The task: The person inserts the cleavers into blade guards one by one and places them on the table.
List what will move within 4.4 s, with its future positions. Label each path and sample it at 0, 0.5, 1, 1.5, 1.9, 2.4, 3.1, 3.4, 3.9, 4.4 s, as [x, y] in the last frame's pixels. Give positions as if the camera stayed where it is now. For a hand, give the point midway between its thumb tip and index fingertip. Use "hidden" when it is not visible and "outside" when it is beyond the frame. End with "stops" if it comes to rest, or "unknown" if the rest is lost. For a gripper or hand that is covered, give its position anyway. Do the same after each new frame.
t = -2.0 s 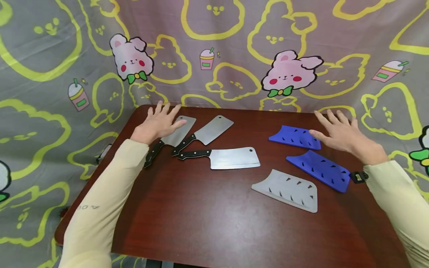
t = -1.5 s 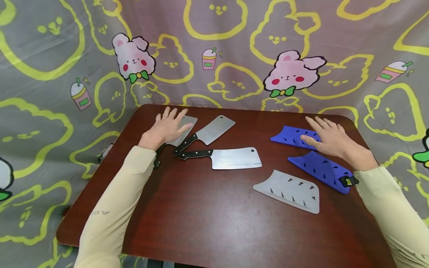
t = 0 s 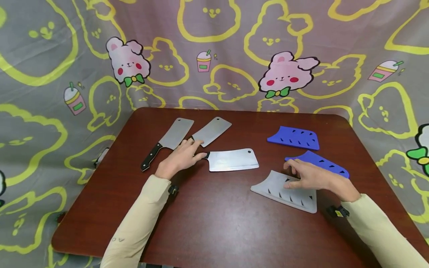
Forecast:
steel cleaver with black handle: [224, 159] [224, 159] [224, 158] [225, 156] [224, 145] [224, 132] [220, 124] [219, 123] stops
left hand: [204, 148] [200, 158] [198, 155] [200, 154] [202, 148] [203, 136] [195, 130] stops
right hand: [285, 179] [293, 191] [293, 180] [291, 163] [295, 144] [310, 117] [315, 107] [314, 106] [314, 104] [317, 102]

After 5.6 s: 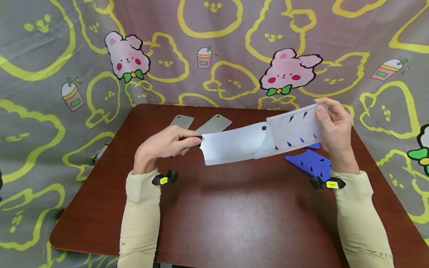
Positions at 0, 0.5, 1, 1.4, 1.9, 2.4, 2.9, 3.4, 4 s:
steel cleaver with black handle: [223, 145] [230, 142] [242, 144] [242, 145] [240, 158] [240, 170] [240, 179] [241, 184] [241, 184]
left hand: [200, 145] [207, 142] [217, 145] [220, 147] [220, 159] [220, 170] [221, 175] [217, 161] [203, 140]
right hand: [318, 104] [302, 108] unknown

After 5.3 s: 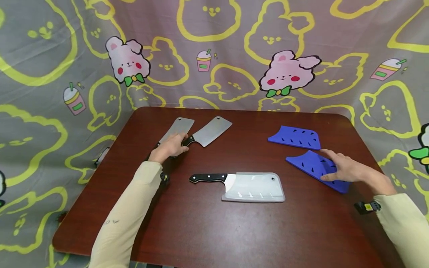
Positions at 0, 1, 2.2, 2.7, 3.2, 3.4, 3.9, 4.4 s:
steel cleaver with black handle: [205, 135] [205, 134] [218, 131] [225, 122] stops
left hand: [188, 142] [186, 146] [203, 137] [207, 132] [207, 131] [204, 130] stops
right hand: [322, 165] [324, 168] [309, 134] [311, 112] [333, 97] [339, 96] [338, 95] [335, 97]

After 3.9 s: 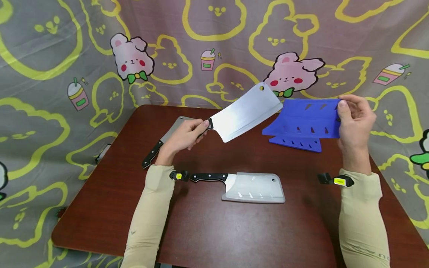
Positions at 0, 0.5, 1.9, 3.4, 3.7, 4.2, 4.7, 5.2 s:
steel cleaver with black handle: [243, 185] [243, 185] [243, 185] [227, 145] [229, 144] [247, 145] [246, 146] [237, 149]
steel cleaver with black handle: [233, 119] [233, 119] [229, 117] [227, 145] [229, 144] [247, 145] [246, 146] [237, 149]
left hand: [206, 130] [206, 130] [204, 129] [200, 148] [202, 146] [222, 147] [221, 147] [216, 147]
right hand: [342, 98] [339, 99] [338, 98] [319, 105] [318, 104] [285, 116] [279, 118] [267, 133]

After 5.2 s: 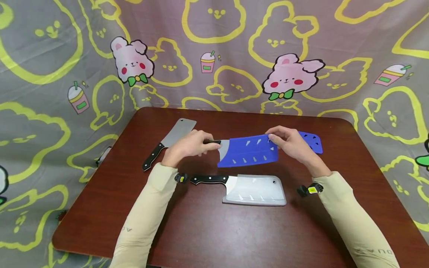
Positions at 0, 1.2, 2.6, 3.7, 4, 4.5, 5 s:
left hand: [216, 149] [213, 142] [176, 137] [159, 150] [158, 151] [156, 153] [157, 148]
right hand: [268, 135] [257, 137] [300, 134] [304, 141] [304, 142] [305, 144] [310, 141]

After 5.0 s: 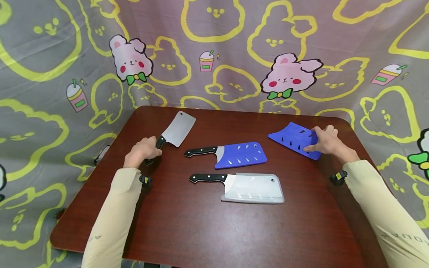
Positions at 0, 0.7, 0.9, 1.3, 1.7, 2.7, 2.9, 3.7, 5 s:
left hand: [156, 147] [165, 138] [170, 136] [179, 132] [190, 128] [202, 130] [203, 130] [207, 131] [209, 138]
right hand: [308, 140] [303, 132] [303, 128] [305, 121] [306, 118] [316, 108] [314, 107] [319, 105] [326, 104]

